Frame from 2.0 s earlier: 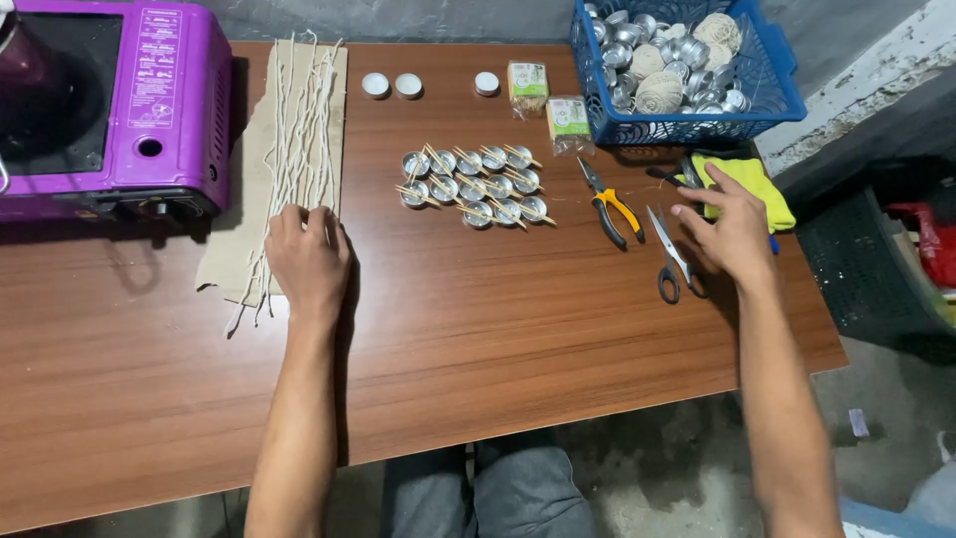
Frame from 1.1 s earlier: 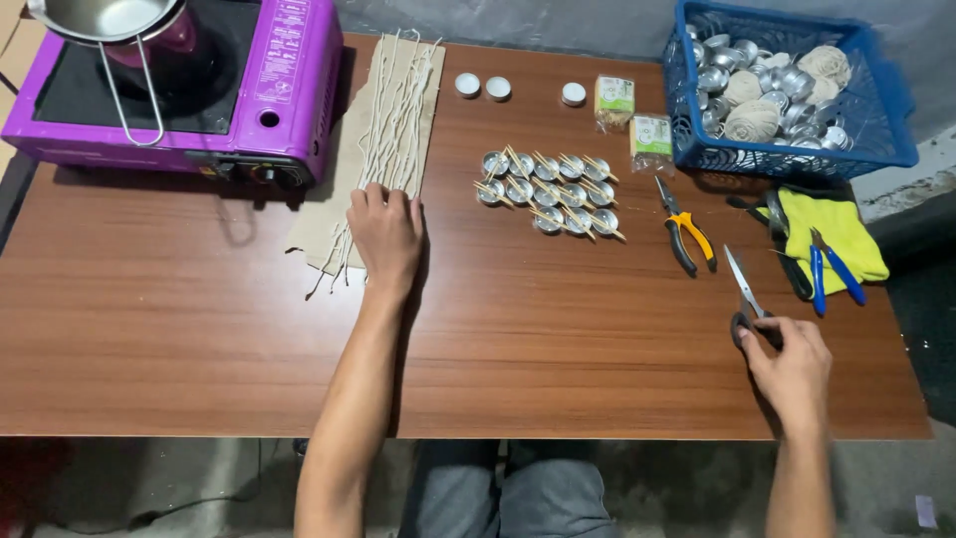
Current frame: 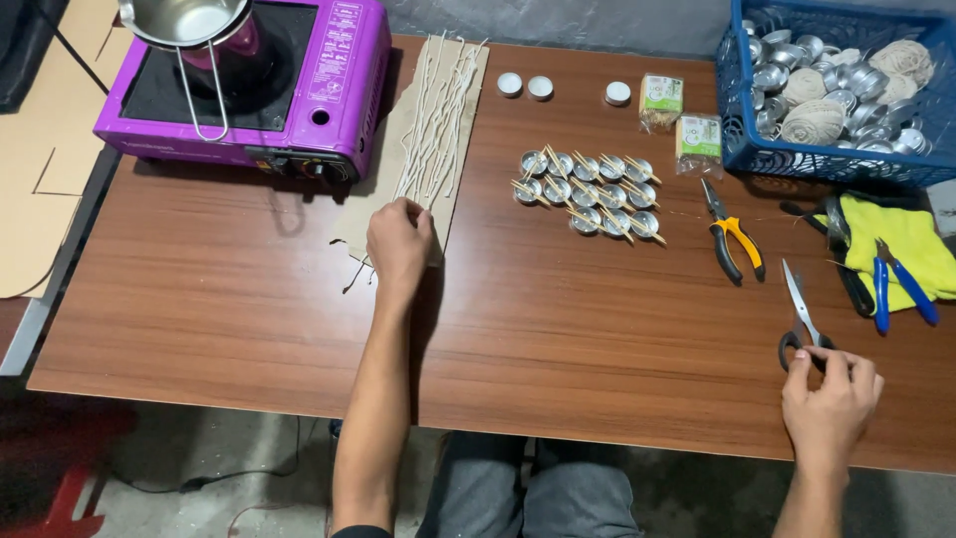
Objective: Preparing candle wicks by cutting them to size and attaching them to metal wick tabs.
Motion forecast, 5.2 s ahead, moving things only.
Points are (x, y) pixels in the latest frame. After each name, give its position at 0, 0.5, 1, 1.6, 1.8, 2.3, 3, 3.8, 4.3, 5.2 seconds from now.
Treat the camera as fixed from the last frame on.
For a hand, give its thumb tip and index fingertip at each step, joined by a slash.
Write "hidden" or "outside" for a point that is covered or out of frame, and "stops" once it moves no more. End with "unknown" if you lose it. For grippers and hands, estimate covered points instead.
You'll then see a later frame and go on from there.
black-handled scissors: (804, 315) (804, 315) (804, 315) (804, 315) (804, 315) (804, 315) (804, 315) (804, 315) (806, 331) (699, 347)
long white wick string: hidden hidden hidden hidden hidden hidden hidden (444, 83) (561, 191) (571, 236)
left hand: (420, 215)/(422, 219) (412, 204)/(406, 201) (412, 202)/(407, 202) (401, 190)/(401, 199) (398, 189)/(398, 199) (394, 186)/(395, 193) (401, 197)/(385, 190) (395, 198)/(396, 182) (439, 226)/(443, 219) (445, 235)/(452, 230)
right hand: (805, 354)/(813, 352) (805, 355)/(811, 352) (802, 357)/(811, 353) (802, 356)/(810, 352) (802, 357)/(810, 353) (801, 356)/(810, 352) (800, 356)/(809, 351) (798, 356)/(812, 349) (808, 363)/(827, 357) (682, 375)/(693, 357)

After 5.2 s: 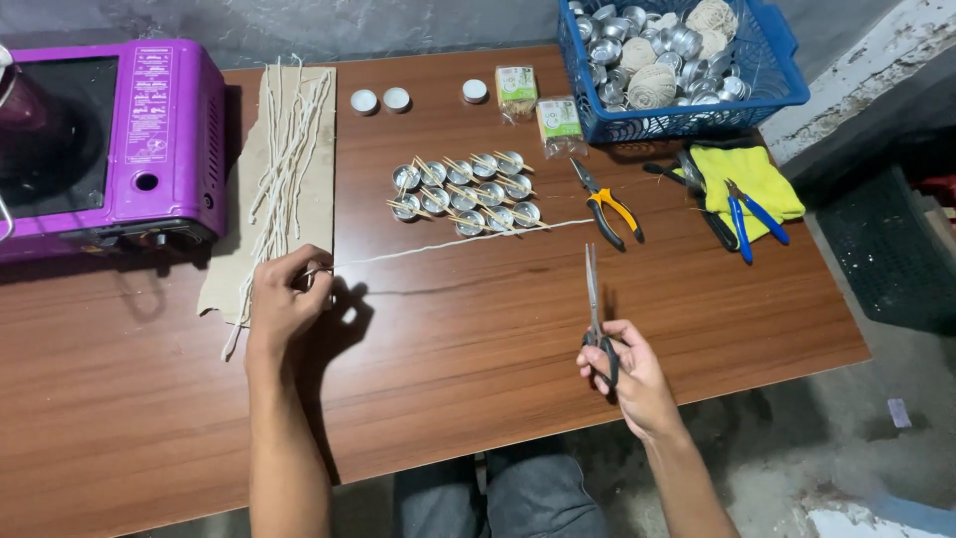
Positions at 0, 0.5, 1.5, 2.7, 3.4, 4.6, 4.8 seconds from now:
black-handled scissors: (596, 321) (569, 306) (561, 307) (533, 313) (539, 300) (554, 295) (553, 292)
long white wick string: (456, 244) (448, 252) (434, 255) (411, 260) (403, 243) (363, 178) (231, 128)
left hand: (324, 274)/(331, 268) (320, 273)/(327, 269) (311, 273)/(311, 275) (292, 253)/(282, 281) (282, 246)/(279, 277) (226, 241)/(246, 273) (232, 230)/(253, 247)
right hand: (589, 352)/(596, 331) (567, 326)/(575, 325) (555, 327)/(564, 330) (527, 325)/(539, 332) (567, 302)/(536, 324) (552, 307)/(559, 313) (554, 306)/(559, 314)

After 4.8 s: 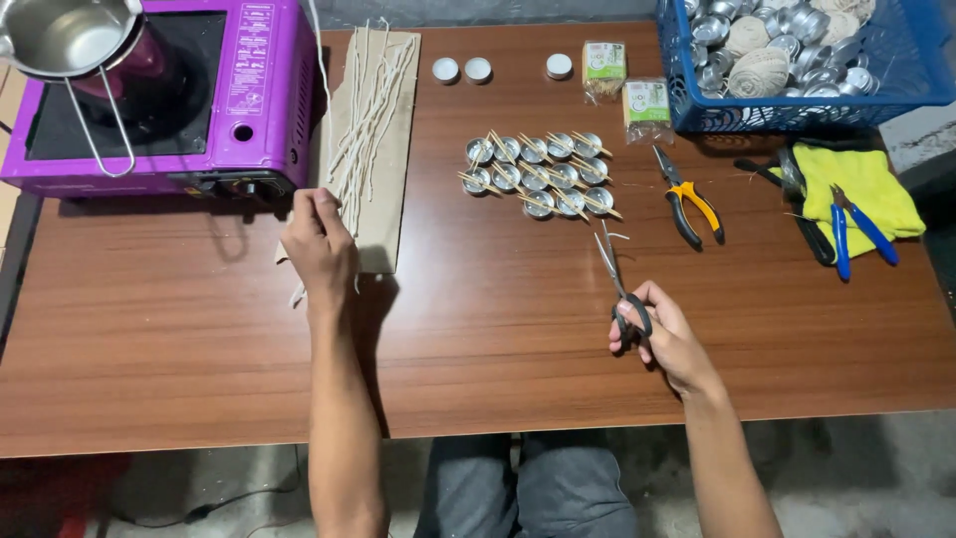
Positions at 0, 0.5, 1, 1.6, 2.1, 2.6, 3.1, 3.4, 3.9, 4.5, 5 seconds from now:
black-handled scissors: (620, 287) (606, 286) (584, 276) (581, 273) (579, 273) (733, 274) (792, 279) (800, 285) (796, 264) stops
long white wick string: (326, 90) (358, 114) hidden hidden hidden hidden hidden hidden hidden hidden hidden
short white wick piece: (617, 236) (617, 236) (617, 236) (545, 247) (541, 249) (495, 217) (490, 229) (493, 237) (487, 239) (487, 232) (486, 230)
left hand: (316, 190)/(332, 208) (370, 195)/(359, 199) (512, 252)/(512, 241) (542, 253)/(540, 243) (540, 255)/(536, 252) (498, 225)/(498, 221) (493, 238)/(494, 225) (494, 239)/(495, 230) (492, 242)/(492, 230) (493, 247)/(496, 244) (495, 249)/(494, 251)
right hand: (619, 302)/(623, 311) (608, 303)/(612, 312) (588, 317)/(611, 296) (591, 310)/(610, 281) (590, 311)/(607, 283) (711, 317)/(746, 286) (776, 306)/(810, 298) (787, 317)/(817, 304) (808, 275)/(823, 279) (626, 114)/(615, 108) (612, 96)/(610, 94)

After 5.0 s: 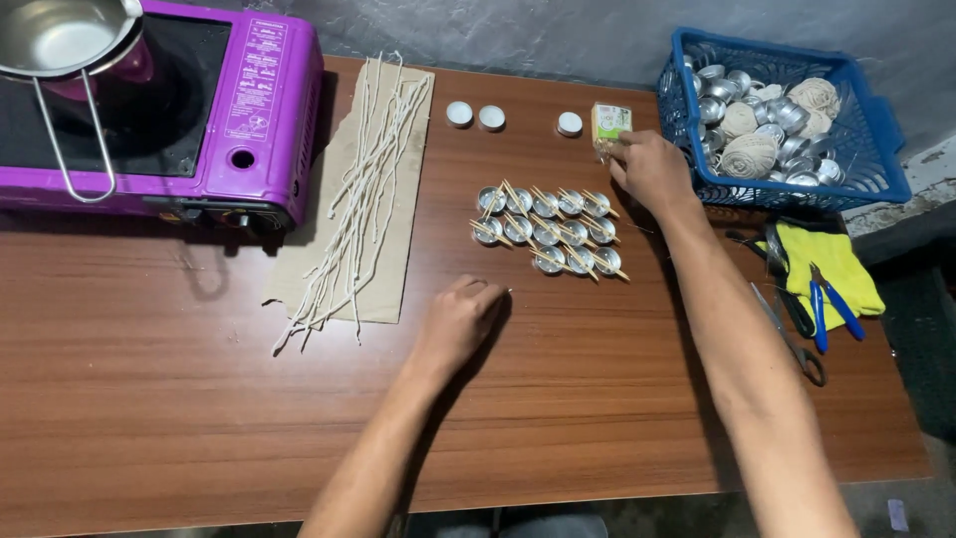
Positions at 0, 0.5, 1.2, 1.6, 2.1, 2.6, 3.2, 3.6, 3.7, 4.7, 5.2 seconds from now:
short white wick piece: (508, 290) (507, 290) (507, 290) (506, 289) hidden hidden (514, 315) (517, 319) (520, 317) (545, 317) (582, 300)
pair of wooden toothpicks: hidden hidden hidden hidden hidden (623, 265) (557, 301) (554, 303) (553, 304) (552, 309) (565, 310)
left hand: (500, 303)/(499, 304) (498, 304)/(497, 308) (497, 302)/(497, 306) (496, 301)/(495, 308) (494, 298)/(499, 297) (505, 310)/(511, 286) (504, 311)/(505, 300) (502, 314)/(502, 310) (506, 312)/(502, 311) (531, 322)/(522, 318) (543, 311)/(540, 307)
right hand: (615, 159)/(612, 157) (625, 147)/(622, 144) (622, 152)/(624, 152) (627, 152)/(627, 150) (643, 150)/(644, 146) (627, 269)/(630, 267) (583, 316)/(578, 299) (574, 311)/(570, 304) (574, 312)/(570, 305) (555, 318)/(554, 313) (591, 305)/(592, 303)

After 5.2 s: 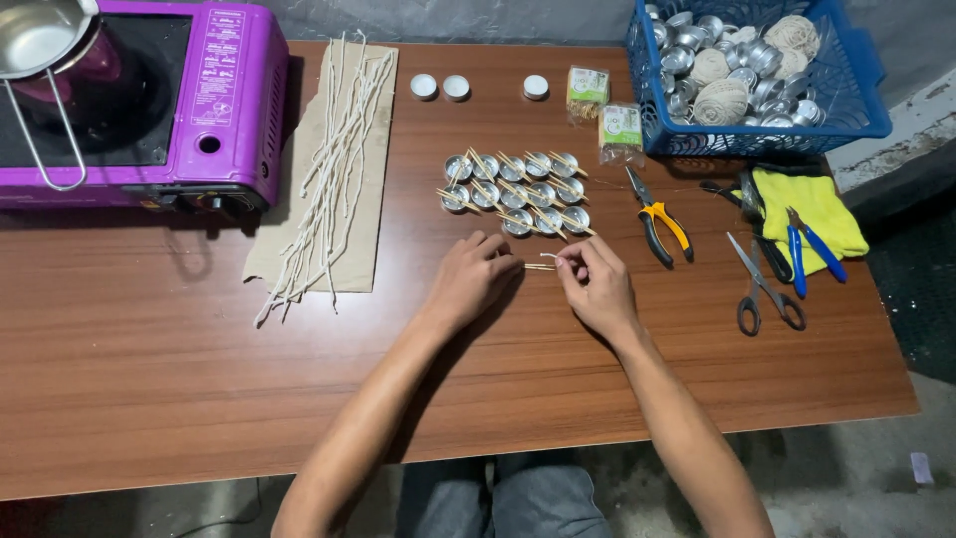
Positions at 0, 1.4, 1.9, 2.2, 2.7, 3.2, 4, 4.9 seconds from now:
pair of wooden toothpicks: (536, 267) (524, 279) (518, 274) (519, 270) stops
left hand: (515, 270)/(512, 266) (498, 274)/(499, 273) (501, 278)/(493, 276) (498, 272)/(499, 268) (500, 275)/(503, 272) (507, 279)/(510, 277) (494, 273)/(501, 272) (501, 274)/(505, 271)
right hand: (560, 260)/(561, 258) (536, 283)/(539, 279) (535, 276)/(527, 272) (545, 272)/(537, 266) (540, 273)/(533, 267) (540, 272)/(534, 267) (564, 265)/(565, 263) (558, 262)/(553, 261)

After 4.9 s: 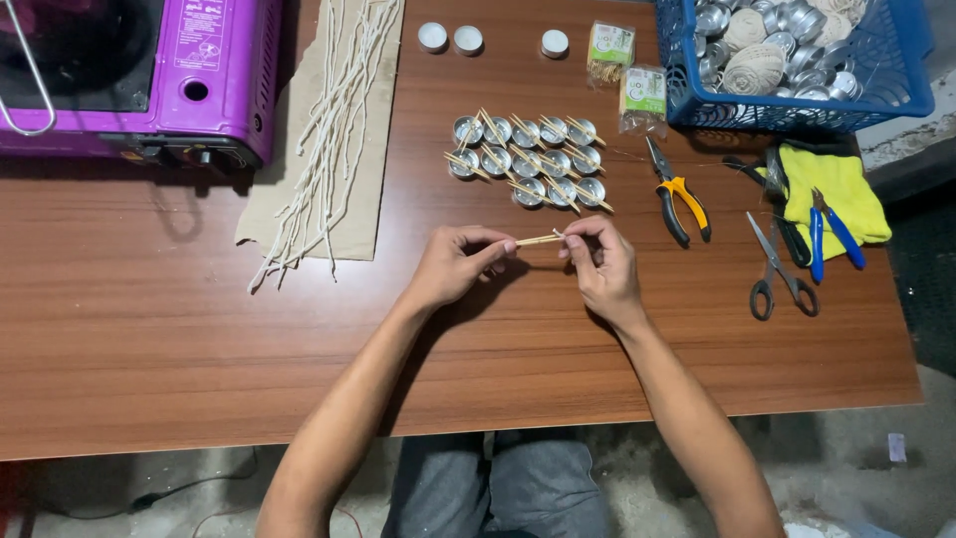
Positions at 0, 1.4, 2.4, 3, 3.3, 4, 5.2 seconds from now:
short white wick piece: (557, 233) (533, 248) (536, 244) (531, 251) (530, 252) (530, 248) (519, 244)
left hand: (511, 246)/(516, 242) (508, 249)/(515, 241) (516, 258)/(524, 244) (524, 265)/(532, 257) (513, 265)/(521, 263) (515, 262)/(521, 261) (510, 253)/(516, 250)
right hand: (571, 235)/(566, 234) (539, 250)/(529, 242) (540, 243)/(537, 240) (535, 251)/(531, 246) (536, 251)/(532, 246) (535, 248)/(529, 241) (630, 200)/(626, 179)

